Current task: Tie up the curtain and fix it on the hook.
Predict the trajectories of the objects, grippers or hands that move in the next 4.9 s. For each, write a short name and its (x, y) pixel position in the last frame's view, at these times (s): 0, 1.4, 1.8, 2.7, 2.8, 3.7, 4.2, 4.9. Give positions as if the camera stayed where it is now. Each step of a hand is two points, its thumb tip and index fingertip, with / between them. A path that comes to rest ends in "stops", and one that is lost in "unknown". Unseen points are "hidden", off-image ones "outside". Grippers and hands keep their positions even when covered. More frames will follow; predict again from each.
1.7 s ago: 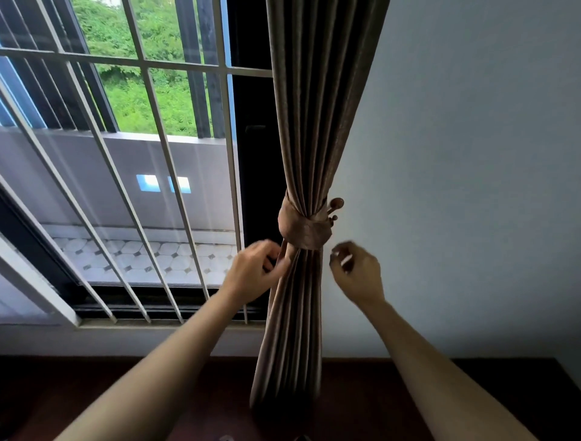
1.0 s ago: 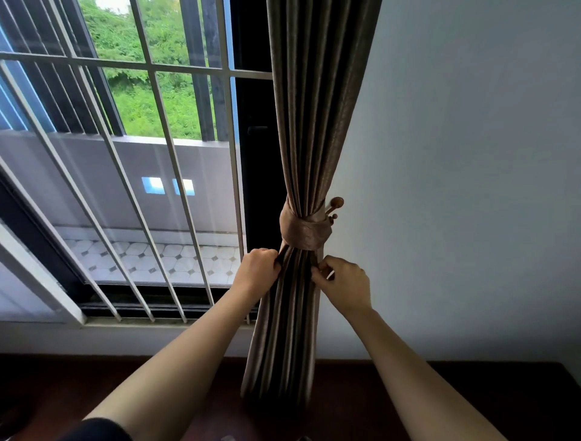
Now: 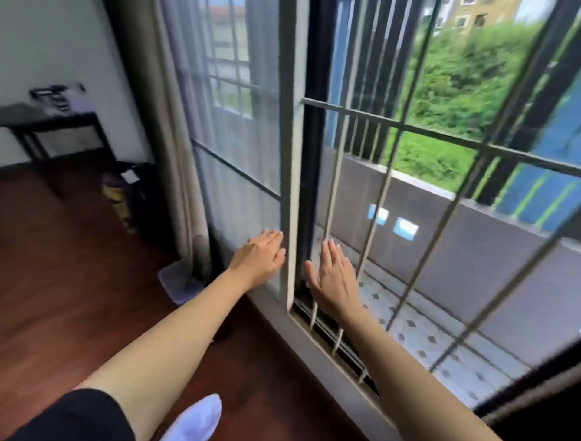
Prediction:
brown pleated curtain: (163, 127) (163, 127) (163, 127) (180, 83) (185, 88) (187, 91) (193, 93) (187, 96)
left hand: (283, 248)/(279, 232) (73, 156)/(75, 150) (103, 124)/(109, 118) (135, 69)/(142, 57) (139, 78)/(148, 69) (139, 88)/(137, 90) (142, 88)/(139, 89) (137, 87)/(131, 64)
right hand: (309, 261)/(326, 239) (87, 161)/(111, 158) (107, 139)/(128, 133) (126, 78)/(138, 65) (131, 92)/(143, 78) (134, 116)/(141, 107) (137, 135)/(149, 121) (144, 123)/(150, 109)

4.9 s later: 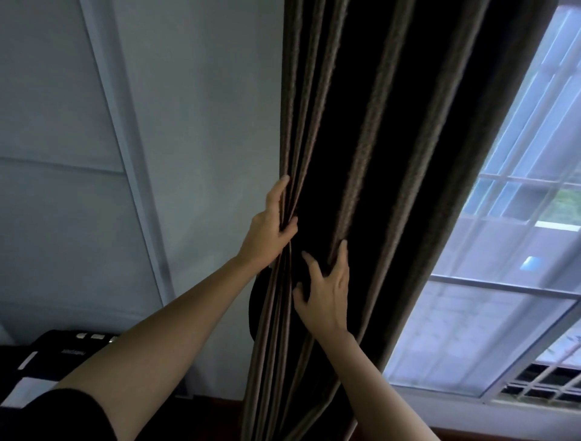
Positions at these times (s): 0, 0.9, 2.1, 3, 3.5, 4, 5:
brown pleated curtain: (363, 205) (364, 208) (367, 211) (339, 211) (341, 206) (334, 195) (327, 179)
left hand: (297, 219)/(277, 173) (315, 230)/(302, 232) (329, 230)/(323, 230) (325, 229)/(314, 226) (331, 231)/(315, 238) (315, 225)/(315, 230) (307, 220)/(311, 208)
right hand: (301, 284)/(310, 251) (281, 325)/(289, 280) (303, 319)/(305, 286) (346, 301)/(342, 270) (311, 318)/(302, 291) (337, 259)/(336, 245) (351, 203)/(323, 202)

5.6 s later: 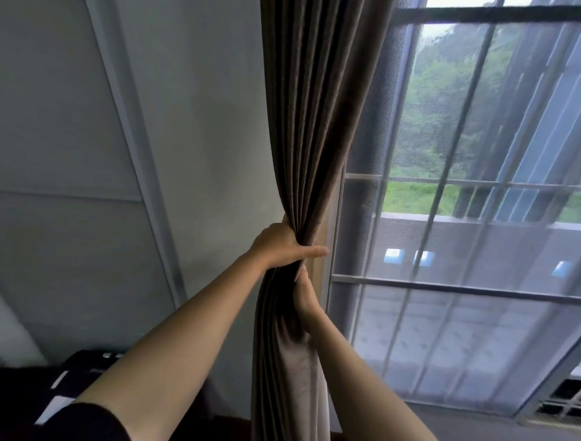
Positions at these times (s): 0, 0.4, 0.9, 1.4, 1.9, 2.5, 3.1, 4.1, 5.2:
brown pleated curtain: (306, 195) (254, 201) (192, 201) (181, 202) (270, 209) (322, 204) (330, 204) (331, 207) (338, 208)
brown fabric tieback: (265, 330) (265, 330) (269, 333) (262, 326) (335, 301) (372, 277) (333, 319) (296, 307) (291, 276)
left hand: (324, 249)/(298, 228) (265, 230)/(253, 221) (210, 214)/(199, 204) (200, 215)/(192, 203) (283, 229)/(269, 221) (330, 232)/(308, 222) (352, 238)/(339, 225) (290, 264)/(302, 237) (275, 263)/(280, 265)
right hand: (294, 263)/(282, 256) (253, 277)/(238, 276) (263, 297)/(264, 297) (265, 307)/(255, 305) (314, 293)/(322, 296) (354, 264)/(367, 267) (330, 273)/(326, 275) (316, 271)/(332, 260) (319, 252)/(332, 246)

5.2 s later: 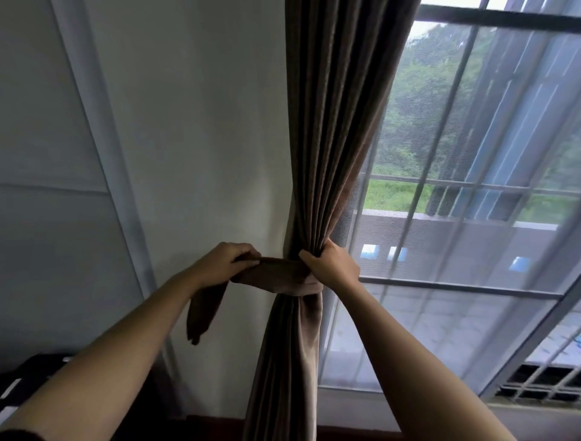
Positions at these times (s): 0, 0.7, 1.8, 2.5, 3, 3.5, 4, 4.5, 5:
brown pleated curtain: (320, 205) (315, 216) (312, 224) (313, 220) (303, 222) (310, 221) (310, 221) (306, 219) (314, 222)
brown fabric tieback: (272, 275) (304, 281) (303, 294) (306, 295) (298, 292) (299, 293) (298, 293) (297, 291) (306, 290)
left hand: (255, 262)/(261, 263) (293, 263)/(293, 252) (295, 263)/(308, 274) (296, 266)/(305, 262) (285, 254)/(296, 259) (290, 261)/(297, 265) (289, 262)/(297, 265) (282, 255)/(288, 260) (292, 260)/(299, 266)
right hand: (301, 250)/(314, 243) (318, 298)/(312, 269) (313, 284)/(313, 252) (307, 287)/(322, 283) (315, 281)/(306, 268) (313, 271)/(310, 260) (313, 265)/(318, 262) (318, 275)/(320, 268) (332, 279)/(337, 281)

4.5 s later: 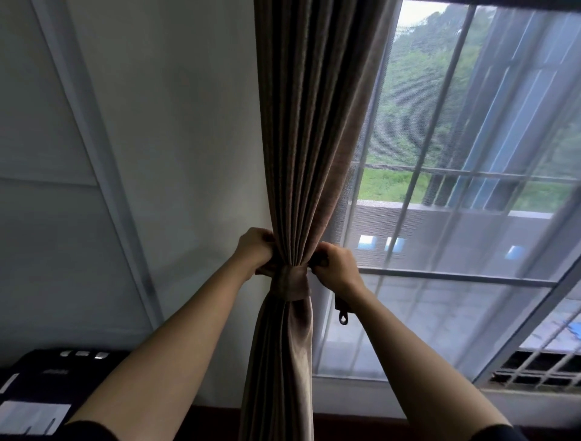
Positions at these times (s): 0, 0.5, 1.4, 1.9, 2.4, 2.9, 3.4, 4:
brown pleated curtain: (300, 209) (308, 212) (304, 214) (304, 217) (307, 213) (312, 210) (308, 210) (307, 216)
brown fabric tieback: (291, 282) (300, 281) (300, 282) (298, 283) (291, 284) (272, 281) (261, 277) (270, 275)
left hand: (276, 246)/(282, 251) (286, 251)/(293, 256) (288, 289)/(281, 290) (290, 288)/(285, 295) (283, 286)/(294, 270) (253, 287)/(255, 285) (246, 282)/(246, 274) (250, 265)/(252, 255)
right hand: (313, 266)/(314, 259) (326, 269)/(331, 271) (296, 317)/(292, 315) (289, 338)/(279, 307) (279, 266)/(300, 249) (288, 252)/(305, 244) (278, 254)/(303, 243) (277, 269)/(293, 245)

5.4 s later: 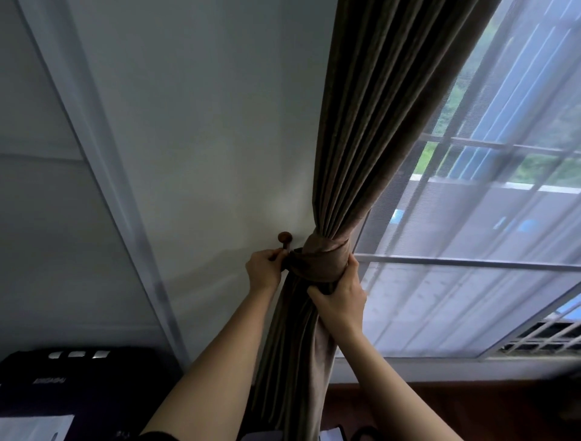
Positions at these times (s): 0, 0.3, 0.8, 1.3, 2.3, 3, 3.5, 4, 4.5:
brown pleated curtain: (343, 200) (343, 203) (337, 202) (339, 204) (333, 208) (324, 208) (294, 207) (324, 209) (326, 212)
left hand: (283, 250)/(281, 249) (288, 250)/(292, 256) (285, 260)/(286, 251) (282, 263)/(287, 251) (314, 315)/(308, 305) (299, 308)/(297, 293) (253, 303)/(251, 301) (296, 314)/(284, 308) (308, 309)/(302, 301)
right hand: (310, 286)/(343, 252) (308, 284)/(343, 251) (304, 278)/(338, 247) (306, 279)/(339, 248) (327, 306)/(336, 278) (324, 307)/(321, 282) (274, 309)/(269, 282) (312, 320)/(312, 296) (325, 323)/(325, 302)

